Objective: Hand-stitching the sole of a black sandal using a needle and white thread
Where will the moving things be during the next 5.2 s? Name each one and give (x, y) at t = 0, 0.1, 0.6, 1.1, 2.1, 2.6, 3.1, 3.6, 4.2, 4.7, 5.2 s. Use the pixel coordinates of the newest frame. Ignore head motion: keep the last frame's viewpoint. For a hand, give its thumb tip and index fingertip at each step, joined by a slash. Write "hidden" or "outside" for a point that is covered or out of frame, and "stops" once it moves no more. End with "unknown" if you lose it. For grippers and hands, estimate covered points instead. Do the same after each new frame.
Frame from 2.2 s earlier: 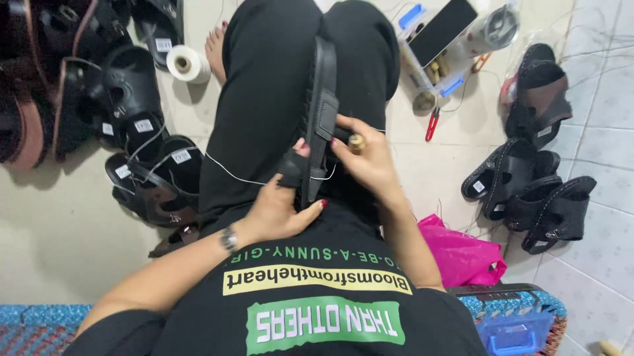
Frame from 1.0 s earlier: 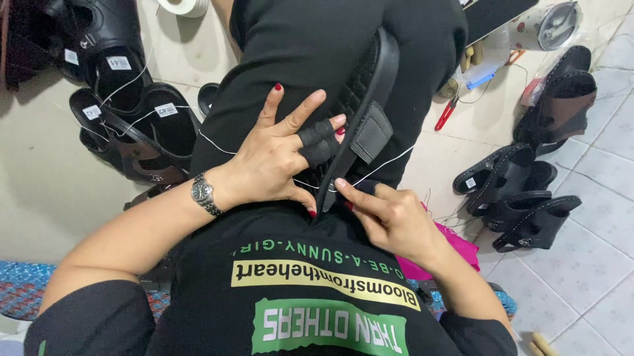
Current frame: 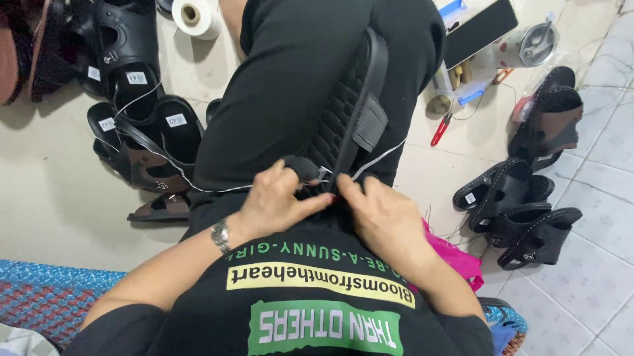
black slide sandal: (354, 113) (351, 114) (354, 116) (356, 121) (349, 123) (349, 123) (349, 123) (349, 123) (351, 120) (350, 127) (351, 122)
wooden-handled stitching awl: hidden hidden (396, 203) (390, 210) (394, 174) (557, 223) (386, 208) (412, 164) (373, 182) (356, 180) (341, 178)
white thread: (323, 176) (330, 178) (332, 181) (331, 182) (344, 173) (341, 179) (339, 176) (340, 178) (335, 177) (335, 177) (327, 174)
left hand: (332, 199)/(316, 179) (338, 198)/(319, 162) (335, 202)/(323, 141) (337, 208)/(326, 144) (309, 173)/(310, 156) (220, 126)/(198, 124) (299, 208)/(308, 205) (283, 222)/(244, 228) (314, 200)/(338, 124) (320, 204)/(328, 127) (317, 191)/(314, 173)
right hand: (356, 196)/(343, 177) (387, 219)/(357, 185) (361, 205)/(365, 198) (355, 210)/(357, 207) (388, 167)/(384, 175) (556, 230)/(574, 237) (361, 211)/(359, 205) (391, 154)/(394, 156) (368, 194)/(346, 170) (343, 195)/(334, 174) (350, 184)/(346, 173)

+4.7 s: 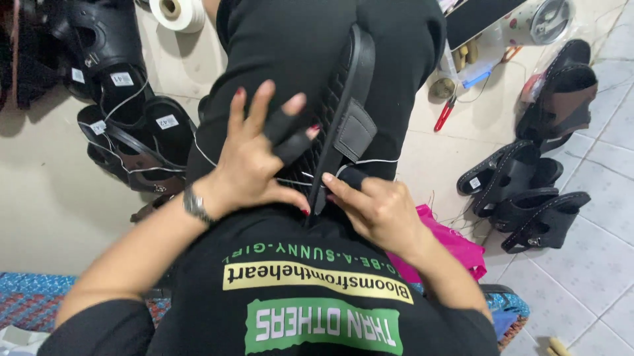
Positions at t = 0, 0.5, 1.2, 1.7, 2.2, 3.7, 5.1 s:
black slide sandal: (343, 123) (344, 116) (336, 112) (334, 113) (334, 113) (349, 97) (346, 114)
wooden-handled stitching awl: (352, 180) (335, 179) (380, 192) (384, 192) (388, 191) (360, 160) (425, 153)
white thread: (307, 182) (321, 174) (329, 180) (329, 171) (334, 176) (230, 167) (334, 150)
left hand: (314, 207)/(317, 127) (312, 193)/(308, 174) (325, 208)/(314, 131) (265, 160)/(262, 148) (308, 199)/(280, 196) (333, 191)/(298, 163) outside
right hand: (338, 197)/(326, 176) (345, 184)/(340, 174) (355, 204)/(359, 204) (460, 181)/(458, 174) (377, 196)/(381, 167) (323, 147)/(348, 154) (400, 140)/(403, 144)

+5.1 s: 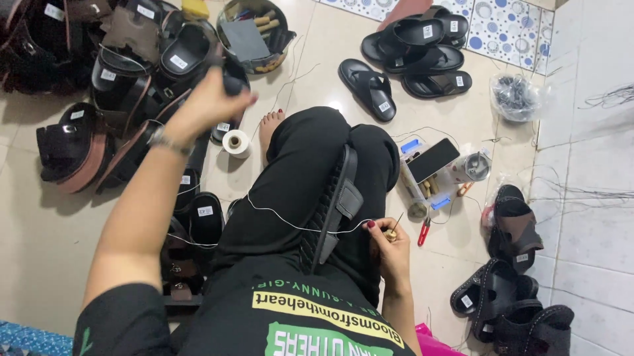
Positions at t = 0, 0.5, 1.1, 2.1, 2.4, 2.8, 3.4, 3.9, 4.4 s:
wooden-handled stitching awl: (391, 233) (394, 243) (397, 235) (396, 233) (396, 235) (395, 236) (396, 237) (402, 245) (400, 243)
white thread: (327, 232) (332, 247) (332, 238) stops
left hand: (265, 105)/(236, 94) (325, 231)/(334, 182) (323, 254)/(324, 201) stops
right hand: (372, 225)/(375, 228) (375, 235)/(376, 237) (379, 229)/(380, 230) (378, 228)/(380, 230) (379, 227)/(380, 229) (379, 228)/(380, 230) (378, 227)/(380, 232) (383, 240)/(385, 242) (381, 237)/(382, 238)

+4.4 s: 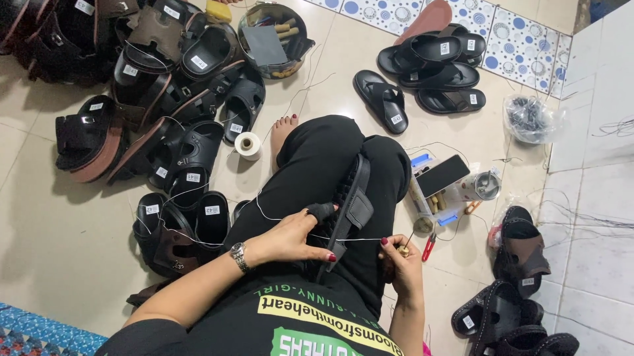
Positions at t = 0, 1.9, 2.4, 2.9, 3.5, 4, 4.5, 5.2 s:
black slide sandal: (350, 212) (357, 199) (357, 199) (357, 199) (357, 199) (357, 199) (357, 199) (349, 193)
wooden-handled stitching awl: (404, 250) (410, 187) (408, 199) (406, 202) (403, 194) (402, 194) (405, 202) (379, 222)
right hand: (386, 243)/(387, 244) (407, 188)/(407, 166) (401, 199)/(401, 185) (401, 198)/(401, 185) (399, 195)/(400, 182) (398, 194)/(398, 182) (399, 203)/(404, 191) (359, 250)/(346, 224)

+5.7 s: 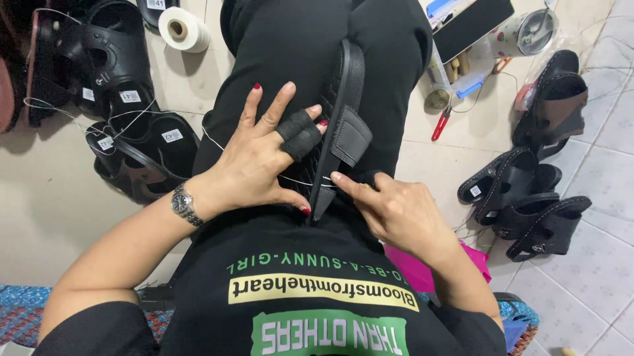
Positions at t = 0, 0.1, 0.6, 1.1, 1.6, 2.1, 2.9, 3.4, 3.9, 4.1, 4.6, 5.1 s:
wooden-handled stitching awl: (363, 187) (364, 188) (331, 183) (334, 183) (379, 204) (390, 206) (530, 203) (418, 163) (381, 181) (366, 189) (352, 186) (332, 178)
white thread: (321, 185) (321, 185) (321, 185) (319, 178) (329, 182) (336, 185) (325, 181) (328, 182) (322, 182) (322, 182) (322, 182) (315, 178)
left hand: (305, 208)/(323, 126) (306, 208)/(323, 126) (295, 187)/(281, 160) (315, 205)/(309, 183) (324, 209)/(310, 140) (328, 210)/(318, 143) (273, 178)/(275, 159) (297, 198)/(259, 201) (218, 148)/(194, 96) (299, 207)/(317, 115) (307, 207)/(327, 127) (287, 193)/(294, 172)
right hand: (361, 200)/(337, 173) (360, 200)/(335, 173) (337, 193)/(331, 172) (343, 185)/(333, 170) (345, 206)/(345, 197) (374, 211)/(377, 210) (498, 199)/(507, 189) (407, 155)/(405, 160) (383, 201)/(368, 171) (364, 199)/(341, 171) (350, 191)/(328, 173) (343, 185)/(338, 173)

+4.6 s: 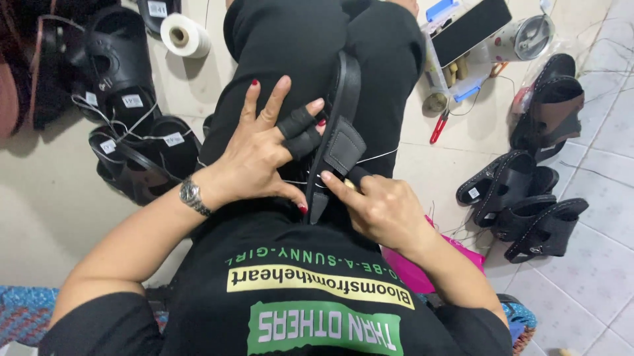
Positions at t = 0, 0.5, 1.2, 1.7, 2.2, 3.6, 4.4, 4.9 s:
black slide sandal: (334, 138) (333, 138) (336, 126) (338, 131) (333, 133) (333, 133) (335, 129) (334, 125)
wooden-handled stitching awl: (350, 185) (331, 177) (374, 195) (388, 199) (395, 204) (446, 146) (362, 173) (339, 161)
white thread: (317, 184) (314, 177) (327, 166) (334, 172) (328, 166) (315, 165) (320, 168) (309, 166)
left hand: (306, 205)/(326, 128) (287, 190)/(294, 171) (314, 188)/(308, 133) (325, 196)/(314, 137) (300, 169)/(299, 155) (195, 156)/(179, 179) (308, 190)/(326, 110) (278, 172)/(276, 171)
right hand: (348, 190)/(326, 172) (341, 184)/(336, 172) (353, 199)/(353, 183) (372, 207)/(373, 203) (381, 177)/(388, 173) (423, 147)/(433, 136) (362, 183)/(334, 157) (345, 171)/(340, 152)

